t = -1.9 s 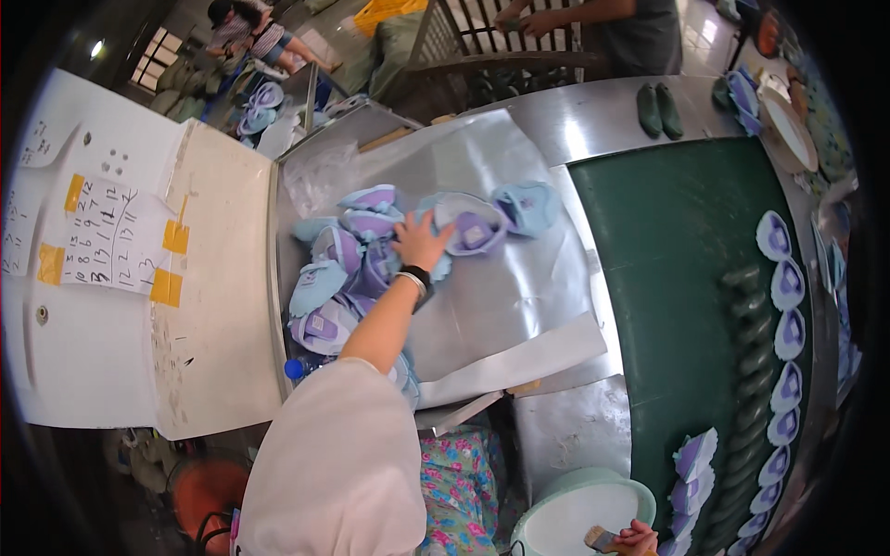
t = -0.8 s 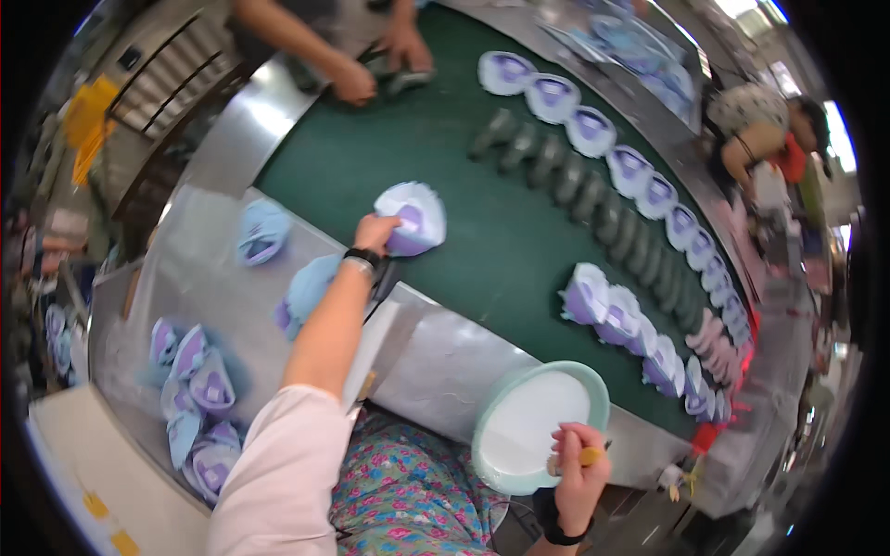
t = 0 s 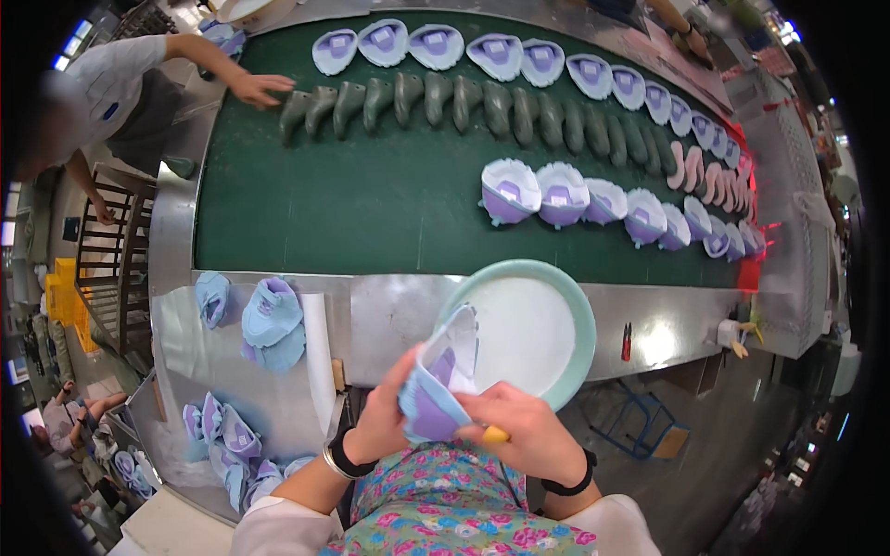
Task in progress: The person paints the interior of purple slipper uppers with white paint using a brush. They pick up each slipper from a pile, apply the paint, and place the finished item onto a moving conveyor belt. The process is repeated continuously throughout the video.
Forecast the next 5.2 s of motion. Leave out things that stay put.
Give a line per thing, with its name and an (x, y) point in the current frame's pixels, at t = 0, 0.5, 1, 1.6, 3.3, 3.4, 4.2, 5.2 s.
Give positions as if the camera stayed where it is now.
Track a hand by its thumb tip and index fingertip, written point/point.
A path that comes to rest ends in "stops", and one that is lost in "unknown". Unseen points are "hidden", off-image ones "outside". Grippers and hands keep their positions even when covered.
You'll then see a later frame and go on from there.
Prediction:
yellow-handled paintbrush: (489, 434) (543, 366) (544, 394) (567, 418) (591, 351) (584, 345) hidden (529, 360)
purple and blue slipper upper: (441, 378) (448, 499) (481, 410) (491, 383) (491, 190) stops
purple and blue slipper upper: (271, 311) (271, 311) (271, 311) (271, 311) (270, 316) (268, 319) (418, 399) (455, 409)
left hand: (438, 412)/(423, 348) (435, 508)/(459, 479) (462, 414)/(460, 377) (459, 402)/(458, 362) (285, 286)/(270, 292) (278, 292)/(265, 301) (438, 412)/(444, 346) (417, 417)/(414, 386)
right hand: (472, 431)/(469, 406) (541, 371)/(547, 360) (548, 401)/(551, 383) (563, 413)/(566, 412) (562, 328)/(564, 328) (553, 323)/(555, 323) (464, 340)/(469, 340) (524, 363)/(531, 353)

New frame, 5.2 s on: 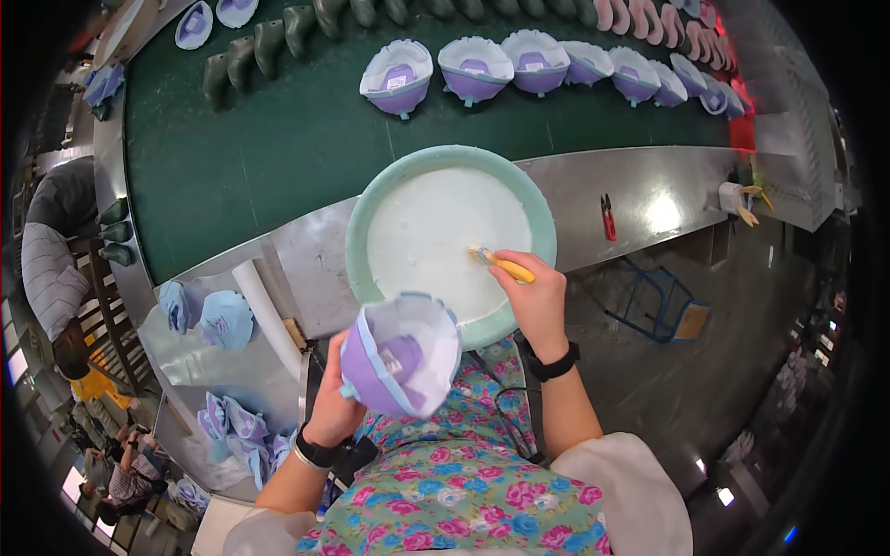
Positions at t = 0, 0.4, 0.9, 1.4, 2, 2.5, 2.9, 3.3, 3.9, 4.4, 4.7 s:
yellow-handled paintbrush: (502, 264) (502, 290) (520, 321) (557, 287) (545, 307) (563, 268) (541, 249) (534, 256) (520, 270) (507, 284) (491, 260)
purple and blue slipper upper: (400, 354) (421, 322) (423, 305) (410, 312) (431, 339) (365, 99) (391, 84) stops
purple and blue slipper upper: (227, 320) (227, 320) (227, 320) (227, 320) (227, 320) (227, 320) (227, 314) (231, 272) (322, 287) (396, 408) (396, 423)
left hand: (372, 368)/(365, 330) (393, 336)/(384, 292) (391, 335)/(376, 288) (357, 312)/(377, 296) (386, 297)/(408, 302) (351, 131)/(342, 117) (227, 312)/(197, 314) (224, 282)/(226, 278) (343, 328)/(304, 270) (367, 418)/(380, 363) (365, 433)/(386, 392)
right hand: (497, 270)/(503, 256) (499, 305)/(501, 278) (509, 316)/(517, 318) (545, 299)/(553, 281) (544, 302)/(550, 300) (564, 257)/(567, 260) (536, 214)/(529, 237) (392, 236)/(399, 235) (390, 299)/(388, 288) (487, 264)/(487, 252) (488, 262)/(495, 254)

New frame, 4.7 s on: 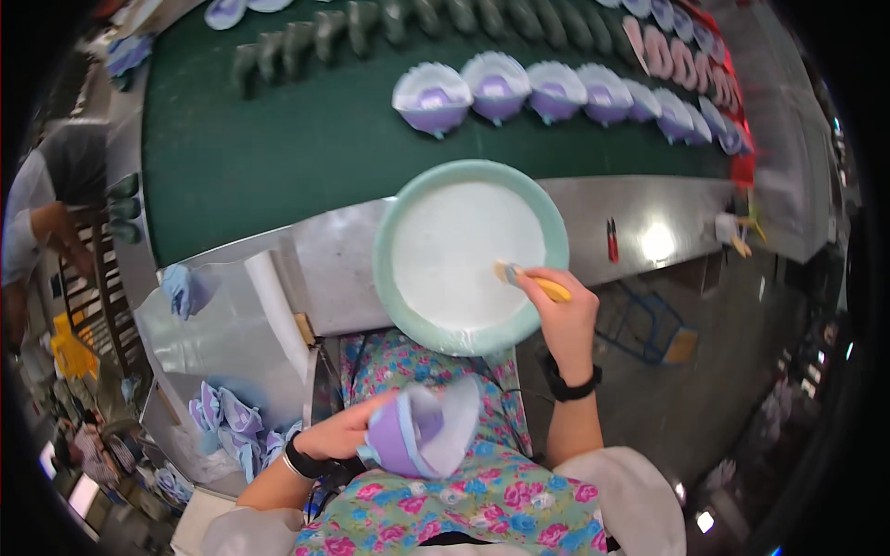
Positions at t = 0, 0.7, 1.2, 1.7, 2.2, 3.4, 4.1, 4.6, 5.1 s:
yellow-handled paintbrush: (531, 281) (507, 303) (537, 343) (522, 335) (578, 313) (410, 269) (409, 358) (425, 374) (401, 367)
purple and blue slipper upper: (423, 430) (443, 330) (442, 301) (437, 334) (421, 273) hidden hidden hidden hidden
plastic bottle with blue cap: (266, 527) (266, 527) (266, 527) (266, 527) (266, 527) (266, 527) (266, 527) (271, 520) (283, 548)
purple and blue slipper upper: (280, 470) (280, 470) (280, 470) (280, 470) (280, 470) (280, 470) (293, 449) (257, 440) (257, 440)
left hand: (396, 438)/(418, 399) (421, 339)/(417, 300) (410, 334)/(404, 290) (415, 317)/(442, 326) (375, 265)/(399, 255) (275, 468)/(279, 479) (314, 436)/(327, 424) (324, 429)/(314, 429) (348, 461)/(342, 441)
right hand: (528, 283)/(534, 276) (508, 314)/(510, 292) (525, 336)/(532, 336) (518, 351)/(522, 327) (581, 299)/(583, 306) (346, 223)/(372, 231) (362, 321)/(388, 321) (374, 341)/(401, 342) (338, 337)/(373, 333)

